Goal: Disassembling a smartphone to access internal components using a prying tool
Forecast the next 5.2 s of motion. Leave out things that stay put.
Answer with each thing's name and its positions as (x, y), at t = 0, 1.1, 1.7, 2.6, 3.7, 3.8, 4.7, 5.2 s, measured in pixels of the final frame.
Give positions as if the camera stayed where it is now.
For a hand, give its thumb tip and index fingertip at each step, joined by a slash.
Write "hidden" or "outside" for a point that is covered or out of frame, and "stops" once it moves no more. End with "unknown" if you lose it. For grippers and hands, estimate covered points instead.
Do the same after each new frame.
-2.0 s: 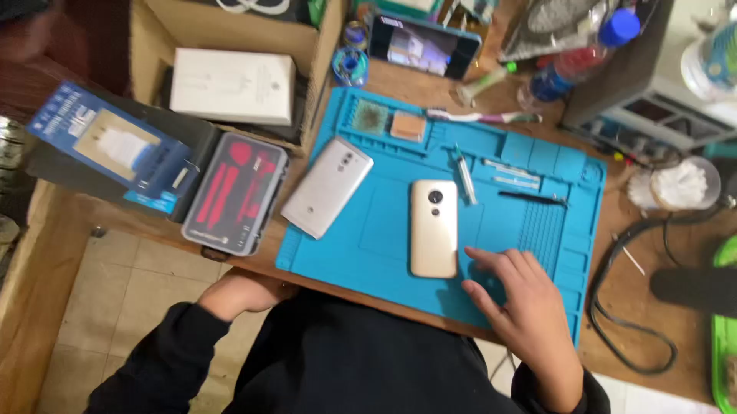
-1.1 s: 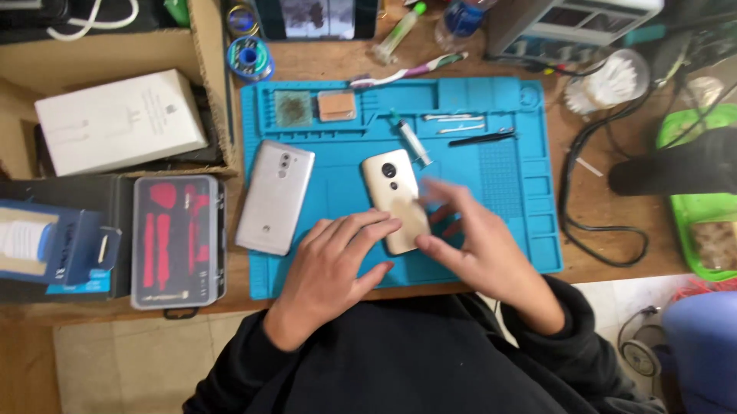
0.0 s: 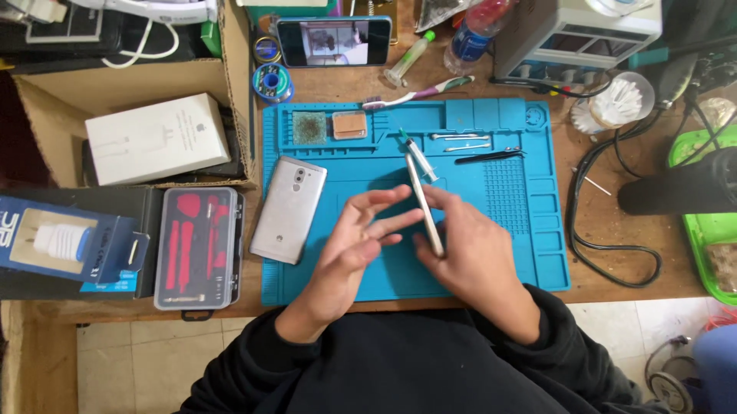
gold Motorola smartphone: (425, 205) (410, 197) (435, 203) (420, 214) (444, 216) (446, 216) (439, 230) (433, 238)
left hand: (376, 246)/(390, 200) (385, 229)/(380, 185) (358, 225)/(344, 188) (410, 237)/(420, 231) (424, 252)/(436, 238) (426, 252)/(437, 240) (424, 251)/(425, 221) (408, 240)/(408, 208)
right hand: (421, 241)/(427, 191) (415, 235)/(405, 198) (475, 216)/(520, 157) (449, 206)/(428, 201) (486, 185)/(425, 188) (487, 186)/(429, 189) (463, 194)/(432, 198) (435, 217)/(420, 195)

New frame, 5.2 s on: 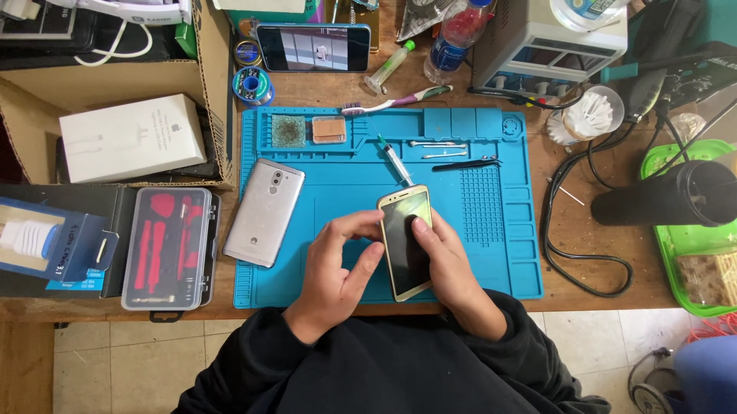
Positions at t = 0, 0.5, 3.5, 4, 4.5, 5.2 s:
gold Motorola smartphone: (409, 243) (404, 255) (408, 245) (403, 206) (412, 226) (405, 216)
left hand: (380, 244)/(380, 212) (367, 228)/(384, 210) (315, 345)/(336, 352) (367, 249)/(365, 213) (382, 265)/(384, 239) (352, 241)/(360, 231)
right hand: (412, 222)/(399, 200) (402, 232)/(387, 231) (419, 228)/(404, 209) (417, 220)/(414, 188) (441, 203)/(392, 179) (412, 224)/(446, 184)

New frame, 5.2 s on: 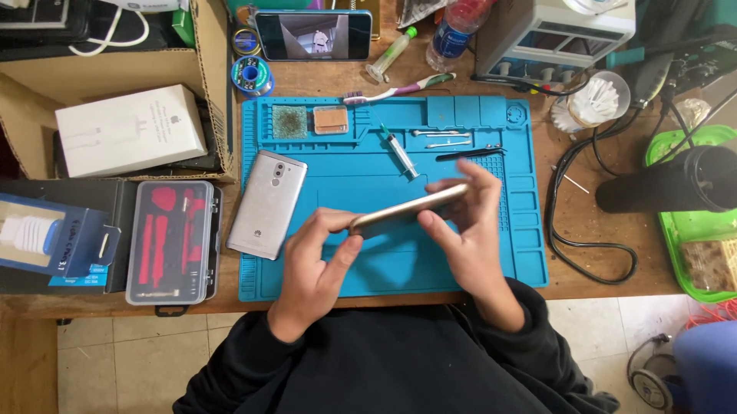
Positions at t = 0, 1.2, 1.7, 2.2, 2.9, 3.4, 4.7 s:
gold Motorola smartphone: (411, 208) (375, 248) (372, 251) (393, 225) (349, 230) (337, 222) (332, 251)
left hand: (358, 234)/(366, 224) (388, 256)/(399, 235) (362, 268)/(396, 234) (386, 249)/(381, 223) (260, 188)/(365, 157) (243, 197)/(339, 149) (251, 327)/(316, 217)
right hand: (417, 216)/(451, 175) (401, 245)/(418, 246) (387, 248)/(399, 236) (408, 228)/(412, 216) (380, 256)/(378, 276) (379, 250)/(390, 230) (374, 251)/(392, 229)

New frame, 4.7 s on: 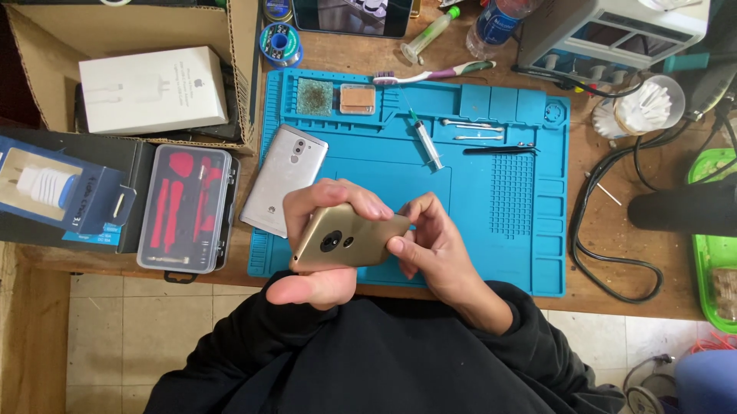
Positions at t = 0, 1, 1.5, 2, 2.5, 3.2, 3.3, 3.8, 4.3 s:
gold Motorola smartphone: (349, 237) (360, 275) (334, 302) (404, 213) (391, 205) (406, 213) (429, 210) stops
clear-lidded case of red tools: (187, 208) (187, 208) (187, 208) (187, 208) (180, 210) (179, 232) (189, 228) (313, 212) (361, 213)
small syringe with green tip: (426, 143) (426, 143) (426, 143) (426, 143) (426, 143) (431, 176) (429, 177) (448, 163) (490, 167)
left hand: (265, 307)/(340, 202) (365, 373)/(336, 263) (399, 369)/(361, 297) (244, 260)/(215, 238) (221, 236)/(187, 231) (222, 266)/(201, 280) (230, 269)/(205, 282) (323, 261)/(307, 261) (344, 259)/(327, 249)
right hand: (391, 242)/(412, 221) (399, 245)/(407, 242) (413, 242)/(402, 231) (466, 194)/(475, 182) (457, 188)/(472, 166) (461, 196)/(475, 171) (452, 198)/(471, 170) (465, 177)/(478, 167) (426, 244)/(446, 157)

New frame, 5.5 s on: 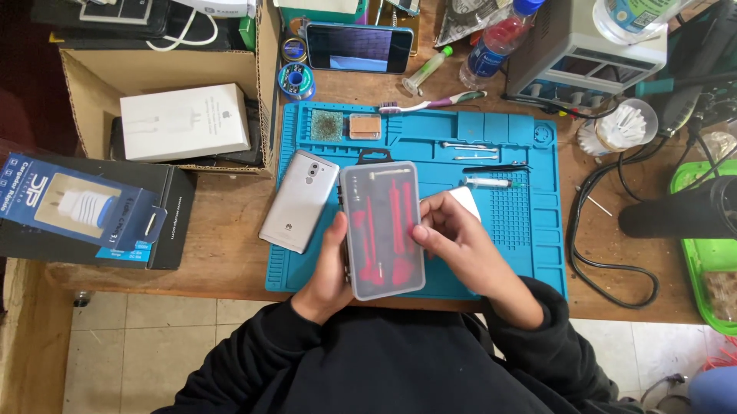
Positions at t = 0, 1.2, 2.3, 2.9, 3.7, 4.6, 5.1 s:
gold Motorola smartphone: (463, 204) (463, 204) (463, 204) (463, 204) (463, 204) (456, 206) (455, 236)
clear-lidded case of red tools: (383, 230) (367, 219) (357, 222) (343, 252) (192, 233) (234, 229) (234, 229)
red plastic prying pick: hidden (393, 265) (478, 237) hidden hidden hidden hidden
left hand: (341, 197)/(393, 197) (335, 222)/(370, 207) (333, 225)/(373, 197) (326, 253)/(315, 198) (242, 291)/(216, 249) (428, 250)/(433, 183) (420, 239)/(436, 231)
right hand: (412, 233)/(413, 221) (398, 274)/(407, 254) (476, 253)/(476, 236) (378, 246)/(369, 256) (235, 242)/(256, 259) (551, 222)/(546, 218) (484, 240)/(487, 224)

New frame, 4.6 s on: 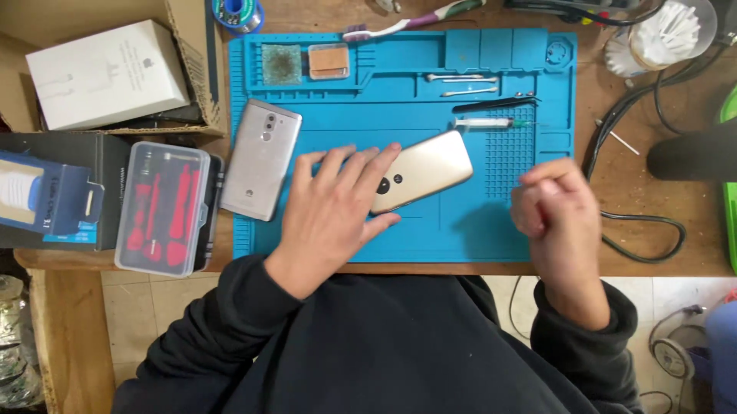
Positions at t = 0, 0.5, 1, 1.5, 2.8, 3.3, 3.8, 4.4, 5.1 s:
gold Motorola smartphone: (419, 171) (414, 209) (363, 207) (370, 195) (357, 188) (358, 187) (392, 209) (400, 215) (367, 205)
red plastic prying pick: hidden hidden hidden (463, 200) (411, 234) (410, 233) (431, 206) (481, 186) (428, 208)
left hand: (395, 220)/(393, 145) (382, 211)/(397, 202) (361, 215)/(357, 198) (379, 199)/(373, 181) (378, 170)/(361, 157) (390, 177)/(362, 152) (426, 209)/(398, 183) (432, 252)/(401, 176) (363, 167)/(378, 143)
right hand: (534, 186)/(528, 182) (459, 207)/(463, 188) (476, 209)/(457, 177) (458, 209)/(464, 186) (406, 240)/(417, 235) (413, 238)/(419, 231) (432, 214)/(441, 203) (479, 192)/(503, 183) (424, 212)/(441, 208)

